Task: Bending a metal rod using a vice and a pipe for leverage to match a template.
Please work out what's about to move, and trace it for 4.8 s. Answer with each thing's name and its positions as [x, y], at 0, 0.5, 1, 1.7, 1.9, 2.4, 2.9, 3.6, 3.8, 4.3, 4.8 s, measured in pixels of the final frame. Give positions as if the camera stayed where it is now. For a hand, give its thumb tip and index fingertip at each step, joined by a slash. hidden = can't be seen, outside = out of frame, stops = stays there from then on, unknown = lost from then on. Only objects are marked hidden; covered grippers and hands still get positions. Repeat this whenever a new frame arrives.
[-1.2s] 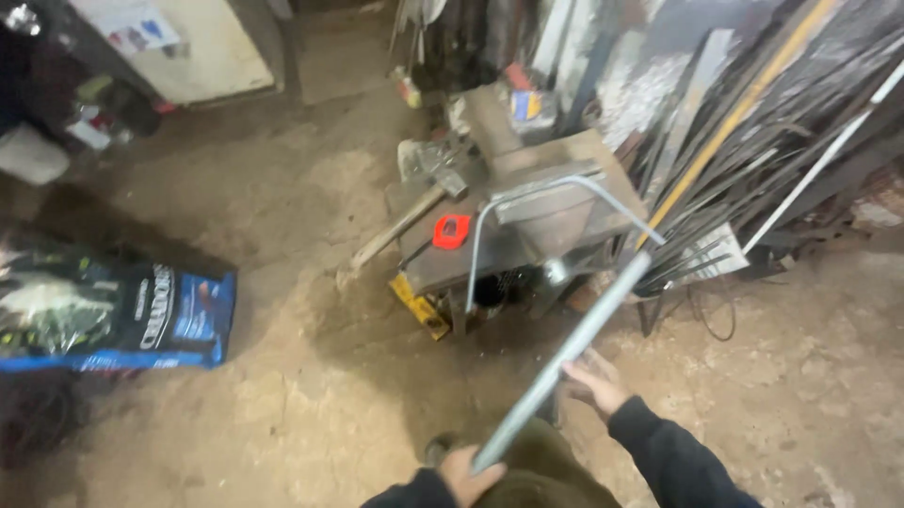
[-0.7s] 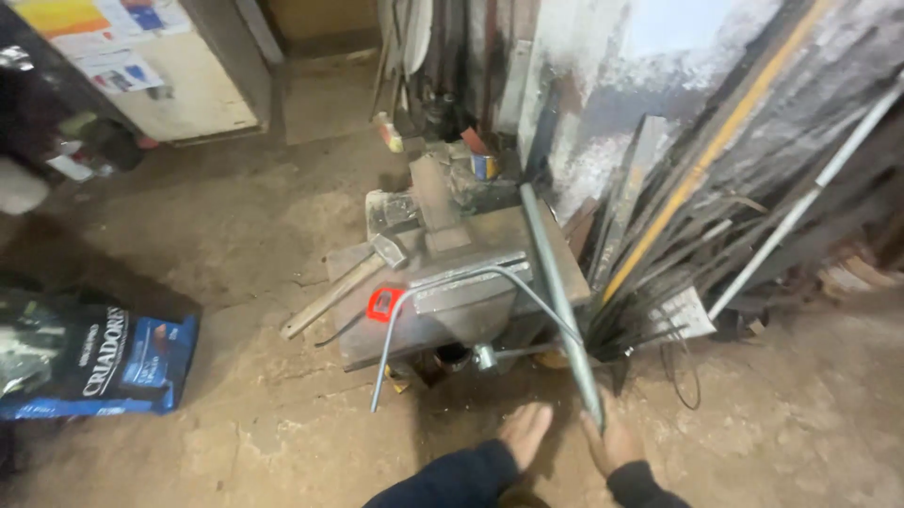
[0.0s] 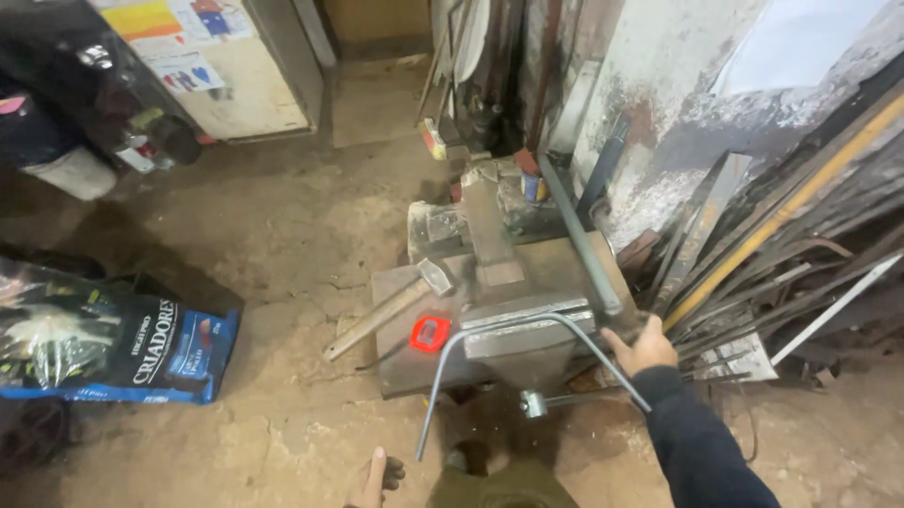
U-shaped bent metal rod: [508, 323] [508, 328] [519, 324] [519, 332] [595, 414] outside outside outside outside outside outside
steel vice handle: [575, 399] [573, 401] [551, 402] [580, 401] [580, 401] hidden hidden hidden hidden hidden hidden
left hand: [377, 450]/[397, 462] [440, 354]/[445, 368] [464, 339]/[459, 369] [463, 345]/[450, 366] [515, 426]/[497, 425] outside outside outside outside outside outside
right hand: [606, 330]/[643, 318] [606, 395]/[613, 385] [621, 367]/[599, 380] [559, 470]/[585, 457] outside outside outside outside outside outside outside

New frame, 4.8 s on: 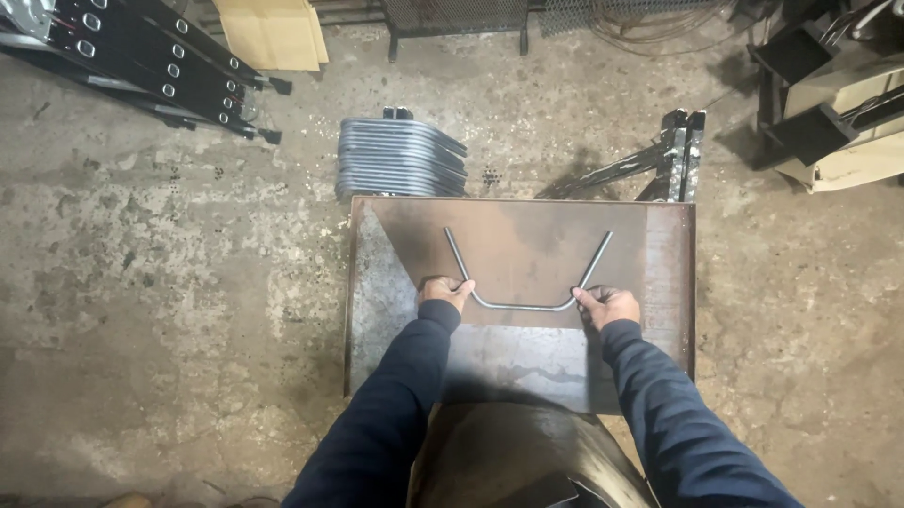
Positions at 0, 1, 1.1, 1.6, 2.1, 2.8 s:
U-shaped bent metal rod: [524, 306] [522, 309] [523, 309] [521, 403] [520, 415] [521, 405]
small dark metal piece: [596, 294] [601, 289] [600, 288] [601, 382] [596, 396] [609, 377]
left hand: [472, 283]/[462, 289] [475, 286]/[457, 287] [475, 285]/[457, 287] [473, 375]/[458, 385] [473, 386]/[462, 395] [479, 389]/[457, 389]
right hand: [574, 292]/[582, 307] [574, 294]/[593, 298] [574, 294]/[592, 296] [576, 383]/[591, 393] [571, 397]/[586, 400] [573, 388]/[601, 396]

